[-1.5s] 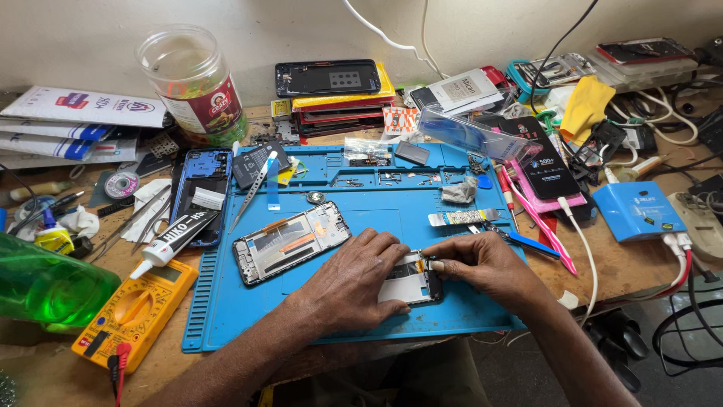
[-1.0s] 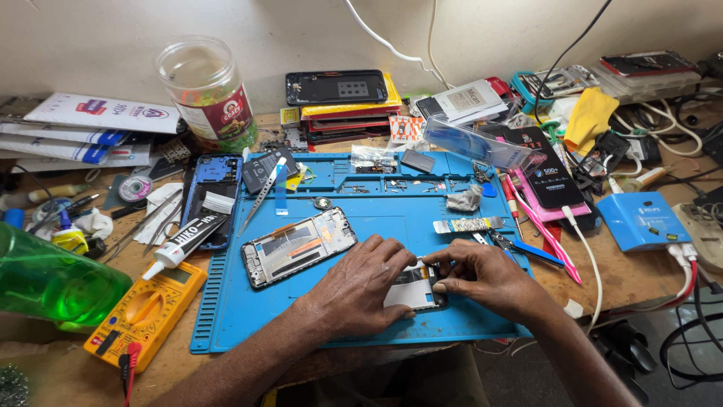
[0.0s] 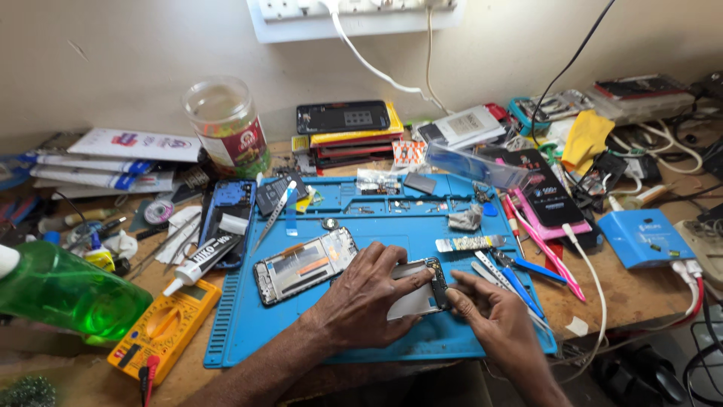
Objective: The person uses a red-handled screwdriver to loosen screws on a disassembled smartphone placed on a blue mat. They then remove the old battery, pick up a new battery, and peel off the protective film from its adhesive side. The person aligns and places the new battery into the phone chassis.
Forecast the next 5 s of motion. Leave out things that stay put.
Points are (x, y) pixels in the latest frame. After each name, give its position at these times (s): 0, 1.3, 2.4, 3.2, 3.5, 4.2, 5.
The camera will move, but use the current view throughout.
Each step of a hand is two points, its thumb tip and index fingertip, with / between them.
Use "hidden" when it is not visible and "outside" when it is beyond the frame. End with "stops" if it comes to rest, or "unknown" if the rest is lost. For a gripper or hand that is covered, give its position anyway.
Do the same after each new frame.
red-handled screwdriver: (511, 217) (511, 217) (511, 217) (508, 201) (492, 183) (323, 219) (375, 214)
open phone chassis with battery: (407, 294) (384, 315) (369, 301) (371, 302) (373, 299) (379, 296) (369, 297)
left hand: (412, 320)/(431, 272) (420, 285)/(418, 274) (400, 329)/(409, 290) (397, 324)/(407, 289) (404, 319)/(412, 291) (405, 316)/(412, 295) (389, 329)/(400, 293)
right hand: (450, 295)/(450, 275) (421, 316)/(425, 281) (544, 266)/(539, 251) (517, 220)/(519, 195) (485, 205)/(477, 187) (324, 222)/(329, 216) (372, 223)/(383, 218)

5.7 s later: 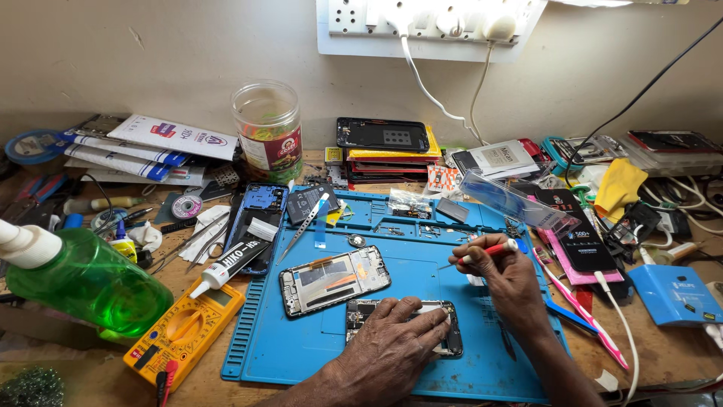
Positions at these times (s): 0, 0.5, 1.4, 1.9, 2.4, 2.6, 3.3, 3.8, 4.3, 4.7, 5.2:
red-handled screwdriver: (486, 253) (480, 256) (516, 307) (510, 309) (507, 311) (509, 312) (508, 313) (510, 315) (509, 315) (510, 317) (511, 321)
left hand: (427, 354)/(446, 325) (431, 355)/(446, 325) (433, 372)/(455, 334) (433, 380)/(455, 337) (432, 381)/(454, 338) (432, 382)/(455, 340) (433, 381)/(456, 339) (435, 378)/(457, 337) (437, 333)/(432, 315) (442, 329)/(432, 322) (443, 332)/(438, 323)
right hand: (476, 246)/(468, 249) (468, 253)/(469, 254) (506, 303)/(531, 272) (499, 308)/(522, 279) (497, 311)/(519, 282) (498, 311)/(521, 282) (497, 311)/(520, 281) (497, 313)/(523, 284) (497, 314)/(528, 284) (499, 318)/(530, 288) (501, 321)/(535, 292)

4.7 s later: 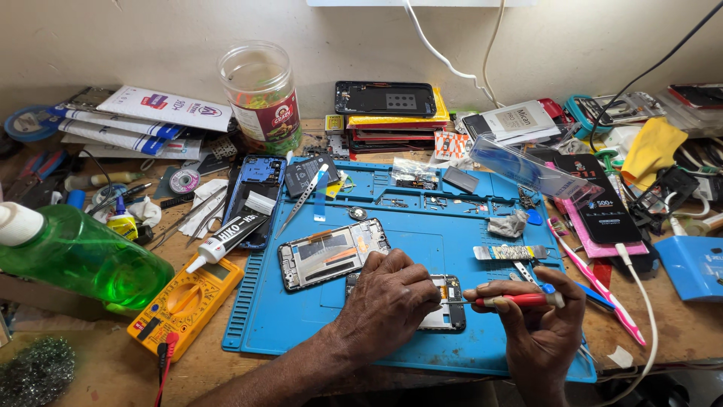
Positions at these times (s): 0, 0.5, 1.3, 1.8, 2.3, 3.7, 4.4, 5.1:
red-handled screwdriver: (514, 301) (514, 304) (515, 307) (510, 305) (505, 298) (503, 291) (509, 293) (534, 297)
left hand: (440, 311)/(430, 304) (441, 315)/(436, 305) (442, 315)/(437, 306) (433, 348)/(450, 313) (431, 359)/(453, 330) (429, 357)/(447, 314) (427, 347)/(443, 308) (441, 294)/(437, 290)
right hand: (503, 300)/(539, 268) (505, 304)/(544, 273) (503, 307)/(543, 275) (489, 302)/(534, 271) (487, 295)/(525, 264) (488, 287)/(524, 255) (496, 288)/(531, 260) (525, 293)/(568, 265)

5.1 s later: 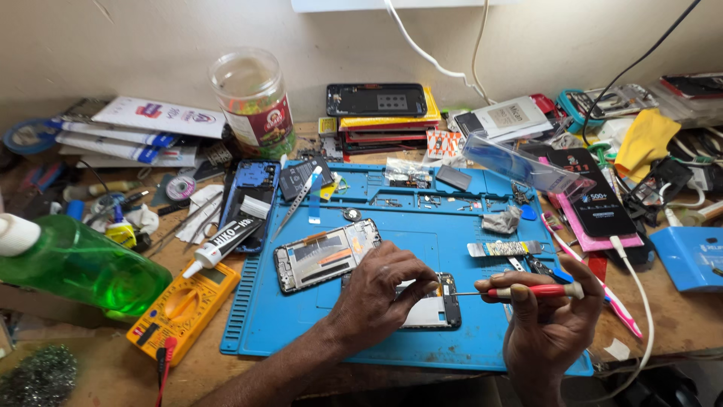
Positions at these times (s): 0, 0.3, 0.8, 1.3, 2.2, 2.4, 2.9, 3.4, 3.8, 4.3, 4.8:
red-handled screwdriver: (526, 292) (527, 298) (531, 293) (530, 284) (496, 292) (494, 292) (513, 295) (497, 295) (490, 293) (474, 280) (470, 277)
left hand: (435, 291)/(431, 287) (439, 288)/(440, 289) (417, 262)/(408, 290) (416, 262)/(429, 272) (415, 262)/(422, 292) (420, 262)/(429, 292) (428, 345)/(450, 311) (427, 357)/(454, 322) stops
right hand: (517, 288)/(560, 259) (509, 292)/(568, 269) (516, 286)/(572, 262) (516, 278)/(569, 256) (475, 288)/(532, 265) (473, 288)/(528, 265) (493, 293)/(544, 265) (477, 297)/(514, 269) (470, 295)/(504, 261) (459, 290)/(463, 248) (461, 295)/(459, 257)

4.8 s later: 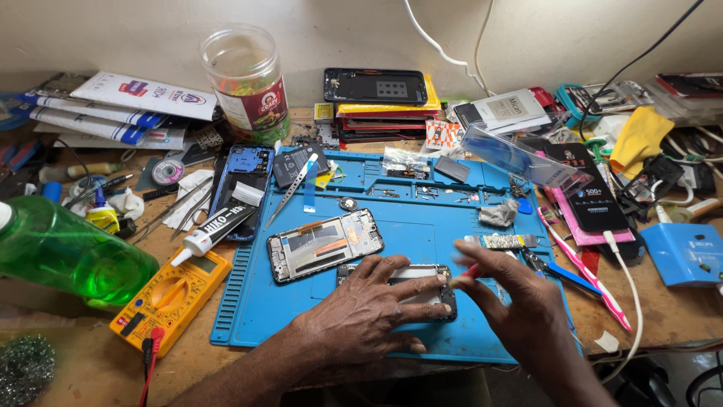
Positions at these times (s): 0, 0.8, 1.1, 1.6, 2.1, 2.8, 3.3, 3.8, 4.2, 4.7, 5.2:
red-handled screwdriver: (471, 272) (477, 270) (470, 277) (479, 271) (480, 270) (472, 276) (520, 263) (512, 287) stops
open phone chassis with battery: (398, 292) (400, 290) (399, 291) (399, 291) (400, 292) (398, 295) (392, 316) (400, 311) (404, 312) (409, 311) (413, 311)
phone screen frame with silver backing: (324, 244) (324, 244) (324, 244) (324, 244) (324, 244) (324, 244) (310, 258) (334, 245) stops
left hand: (421, 357)/(451, 316) (424, 355)/(453, 316) (423, 354)/(452, 315) (423, 356)/(452, 317) (424, 357)/(454, 319) (423, 359)/(451, 321) (381, 349)/(410, 290) (360, 342)/(368, 283) (370, 344)/(381, 302) (414, 339)/(423, 289) (415, 318)/(421, 292)
right hand: (460, 291)/(461, 252) (462, 287)/(465, 246) (464, 285)/(463, 246) (466, 283)/(473, 243) (464, 279)/(473, 241) (469, 286)/(468, 248) (501, 278)/(529, 224) (454, 327)/(451, 288) (431, 351)/(435, 299) (422, 349)/(439, 295) (423, 348)/(442, 294)

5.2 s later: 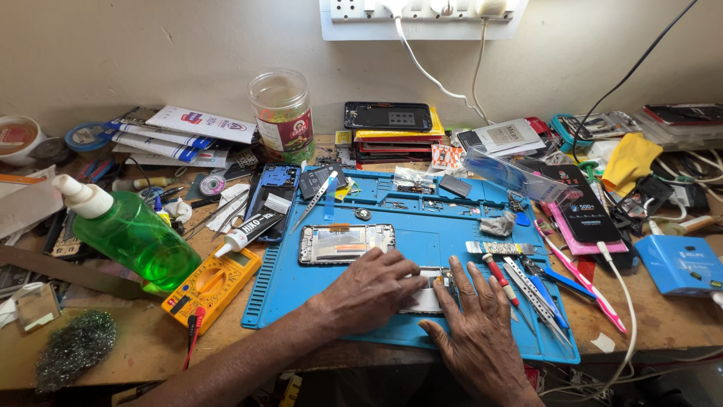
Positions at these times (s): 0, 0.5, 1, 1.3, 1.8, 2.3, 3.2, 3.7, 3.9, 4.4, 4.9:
open phone chassis with battery: (412, 292) (412, 290) (414, 291) (412, 292) (411, 291) (405, 291) (406, 289) (408, 288) (401, 297) (403, 289) (395, 291)
left hand: (415, 299)/(420, 279) (414, 306)/(429, 283) (415, 297)/(431, 277) (418, 300)/(432, 280) (415, 301)/(431, 278) (403, 291)/(425, 285) (406, 289)/(437, 281) (412, 302)/(426, 288) (415, 276)/(436, 270) (357, 316)/(366, 263) (357, 319)/(365, 270)
right hand: (421, 325)/(438, 280) (465, 296)/(467, 264) (460, 311)/(464, 283) (456, 311)/(460, 284) (455, 310)/(459, 283) (453, 310)/(457, 282) (450, 311)/(453, 281) (452, 308)/(459, 280) (446, 313)/(453, 283) (432, 322)/(435, 286) (378, 320)/(392, 281)

